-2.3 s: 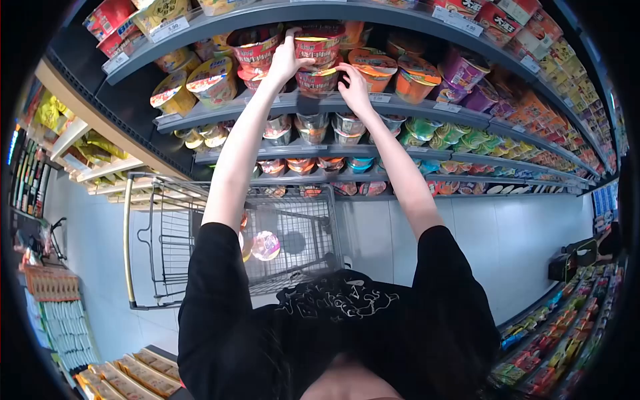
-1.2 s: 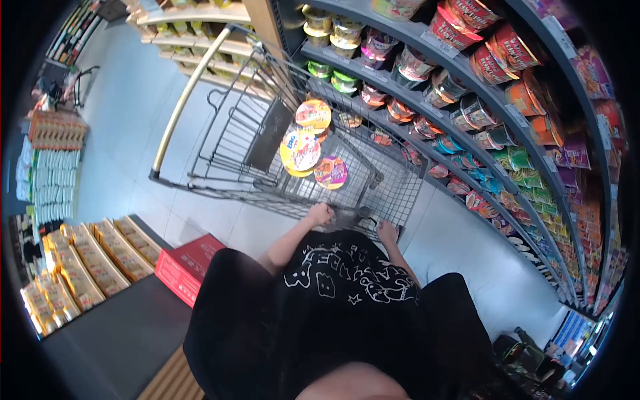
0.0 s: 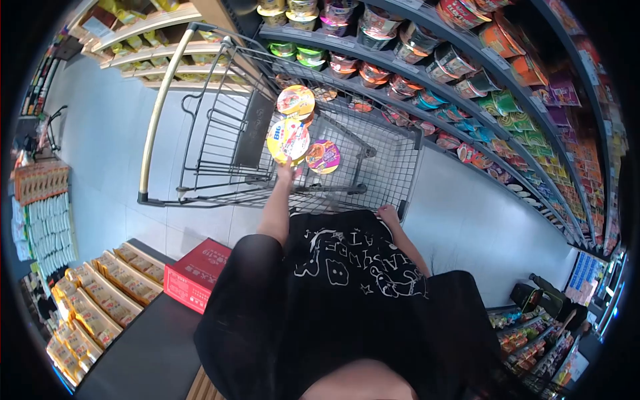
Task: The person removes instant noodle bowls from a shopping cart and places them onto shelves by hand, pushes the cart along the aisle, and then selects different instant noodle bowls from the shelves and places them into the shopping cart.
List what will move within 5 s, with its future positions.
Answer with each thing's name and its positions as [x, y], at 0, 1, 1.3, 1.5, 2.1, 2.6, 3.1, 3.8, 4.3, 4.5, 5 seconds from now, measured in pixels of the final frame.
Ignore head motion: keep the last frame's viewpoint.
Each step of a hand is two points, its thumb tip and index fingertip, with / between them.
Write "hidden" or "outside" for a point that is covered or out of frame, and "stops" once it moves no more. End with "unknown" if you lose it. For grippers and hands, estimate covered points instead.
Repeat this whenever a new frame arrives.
metal shopping cart: [295, 145] [282, 132] stops
yellow-green noodle bowl: [288, 140] [330, 155] [336, 144] [338, 146] outside outside outside hidden hidden hidden hidden
yellow BIG noodle bowl: [286, 148] [286, 148] [286, 148] [286, 148] [286, 148] [286, 148] [286, 148] [296, 146] [285, 139] [275, 128] [319, 128]
left hand: [290, 156]/[287, 157] [287, 138]/[307, 145] [314, 147]/[303, 126] [318, 150]/[300, 125] [315, 155]/[290, 126] [286, 152]/[275, 135] [301, 153]/[296, 141] [297, 156]/[298, 158] [277, 151]/[277, 151] [253, 142]/[255, 146] [247, 132]/[268, 119]
right hand: [378, 210]/[378, 211] [342, 156]/[353, 117] [352, 144]/[371, 120] [356, 148]/[381, 119] outside outside outside [383, 195]/[389, 183] [360, 177]/[367, 160] [331, 152]/[342, 117] [358, 142]/[340, 117]

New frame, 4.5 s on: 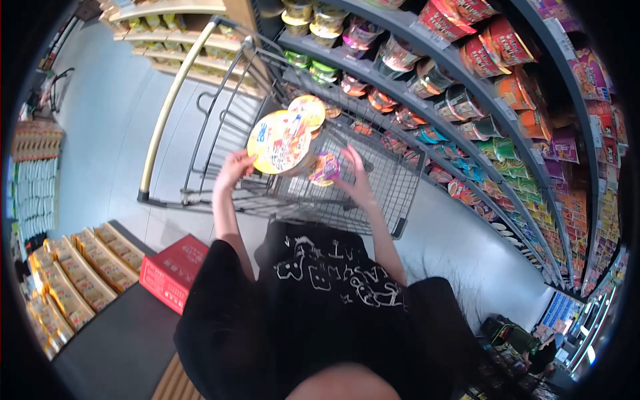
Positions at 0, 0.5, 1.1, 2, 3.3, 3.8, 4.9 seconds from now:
metal shopping cart: [290, 150] [290, 150] [290, 150] [290, 150] [290, 150] [300, 149] [324, 173]
yellow BIG noodle bowl: [280, 143] [328, 160] [380, 163] [334, 176] outside outside outside
left hand: [256, 155]/[258, 159] [260, 153]/[281, 141] [353, 236]/[326, 137] [281, 196]/[314, 142] [262, 156]/[265, 144] [292, 124]/[296, 122] [317, 232]/[312, 232]
right hand: [333, 179]/[350, 146] [366, 180]/[350, 149] [409, 188]/[399, 156] [355, 232]/[416, 152] outside [354, 205]/[360, 196] [381, 242]/[381, 245]

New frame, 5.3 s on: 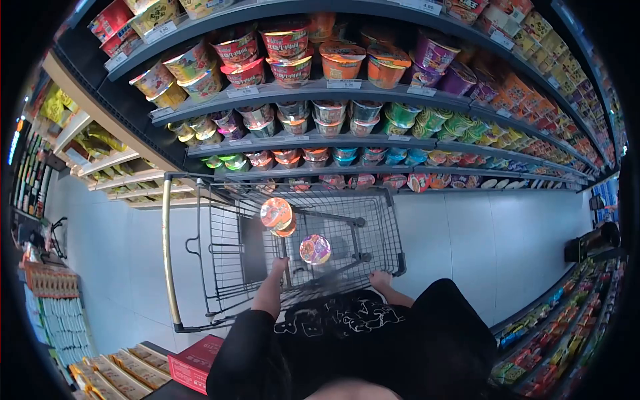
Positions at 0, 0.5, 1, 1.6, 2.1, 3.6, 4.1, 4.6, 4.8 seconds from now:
metal shopping cart: [290, 245] [321, 246] [341, 228] stops
orange noodle bowl: [276, 213] [311, 221] [330, 217] [355, 87] [337, 43] hidden [344, 39] stops
orange noodle bowl: [284, 228] [284, 228] [284, 228] [284, 228] [284, 228] [374, 211] [390, 43] [380, 66] hidden
left hand: [289, 257]/[284, 262] [300, 219]/[295, 222] [317, 215]/[318, 212] [349, 108]/[334, 81] [336, 55]/[326, 25] [395, 210]/[373, 177] [409, 55]/[395, 24] [392, 76]/[389, 52] [362, 173]/[365, 162]
right hand: [370, 276]/[372, 277] [398, 275]/[400, 272] [352, 242]/[366, 222] [359, 101]/[396, 74] [356, 46]/[367, 21] [408, 200]/[402, 198] [415, 51]/[425, 33] [413, 61]/[424, 45] [396, 162]/[398, 152]

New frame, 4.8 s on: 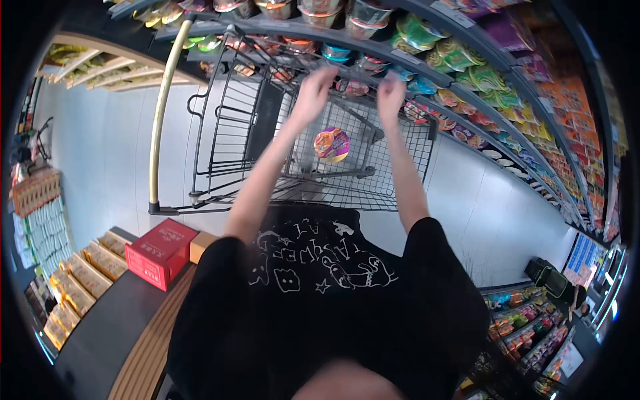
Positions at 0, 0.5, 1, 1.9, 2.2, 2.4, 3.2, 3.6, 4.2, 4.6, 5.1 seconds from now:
metal shopping cart: [300, 140] [289, 142] [298, 137] [432, 173] [432, 173] [432, 173] [327, 132] stops
purple noodle bowl: [332, 145] [330, 142] [318, 123] [537, 109] [558, 62] [549, 45] [534, 24] [535, 25] [532, 23] [525, 18] [522, 15]
left hand: [327, 83]/[336, 69] [289, 187]/[293, 178] [277, 167]/[276, 153] [521, 135]/[531, 79] [553, 89]/[559, 40] [540, 68]/[544, 29] [355, 185]/[352, 181] stops
right hand: [384, 83]/[392, 72] [328, 147]/[333, 150] [332, 132]/[334, 129] [537, 125]/[560, 117] [564, 76]/[585, 76] [555, 58]/[580, 62] [534, 34]/[565, 44] [552, 29]/[564, 25] [554, 39]/[557, 38] [557, 41]/[559, 47] [558, 73]/[560, 70]

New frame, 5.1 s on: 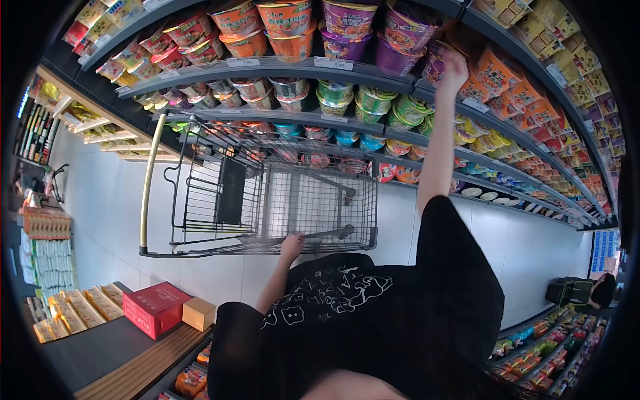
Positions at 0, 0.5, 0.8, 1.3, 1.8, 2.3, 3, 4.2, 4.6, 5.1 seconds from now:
metal shopping cart: [270, 196] [269, 198] [272, 203] [286, 213] [313, 227] [333, 265] [372, 289] [479, 273] [490, 265] [487, 280]
left hand: [302, 241]/[303, 237] [304, 243]/[303, 240] [319, 260]/[310, 255] [328, 265]/[327, 260] [241, 244]/[235, 234] [228, 267]/[223, 257] [290, 289]/[277, 269] [430, 271]/[438, 257] [446, 269]/[458, 258] [445, 269]/[457, 262]
right hand: [446, 58]/[446, 52] [330, 244]/[332, 245] [323, 260]/[326, 259] [346, 264]/[349, 261] [381, 275]/[382, 271] [329, 293]/[331, 291] [382, 296]/[381, 295] [471, 280]/[467, 281] [474, 272]/[474, 275] [457, 250]/[453, 246]

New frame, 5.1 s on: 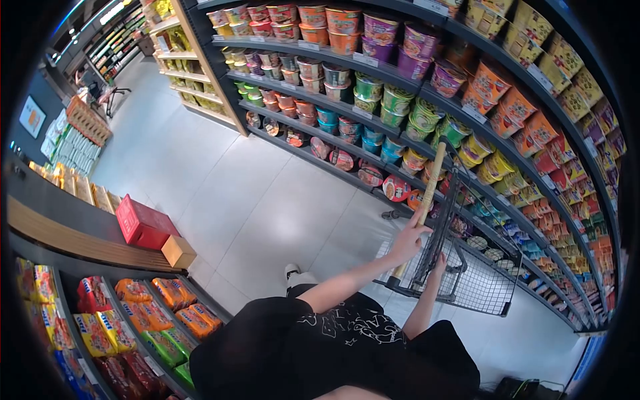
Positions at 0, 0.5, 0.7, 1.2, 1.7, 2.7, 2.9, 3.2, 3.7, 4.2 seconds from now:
metal shopping cart: [460, 255] [439, 247] [422, 247] [345, 211] [262, 173] [235, 150] [231, 146] [209, 140] [194, 126] [182, 120]
left hand: [417, 239]/[430, 233] [386, 231]/[399, 222] [363, 224]/[375, 215] [286, 173]/[289, 157] [225, 133]/[228, 123] [223, 183]/[221, 183] [213, 178]/[210, 178] [236, 174]/[235, 173] [248, 164]/[246, 162] [222, 156]/[218, 152]
right hand: [439, 252]/[436, 249] [419, 245]/[416, 242] [399, 236]/[396, 235] [353, 199]/[338, 203] [270, 185]/[281, 174] [283, 217]/[309, 209] [272, 216]/[297, 205] [241, 202]/[254, 195] [242, 153]/[236, 142] [227, 155]/[219, 145]

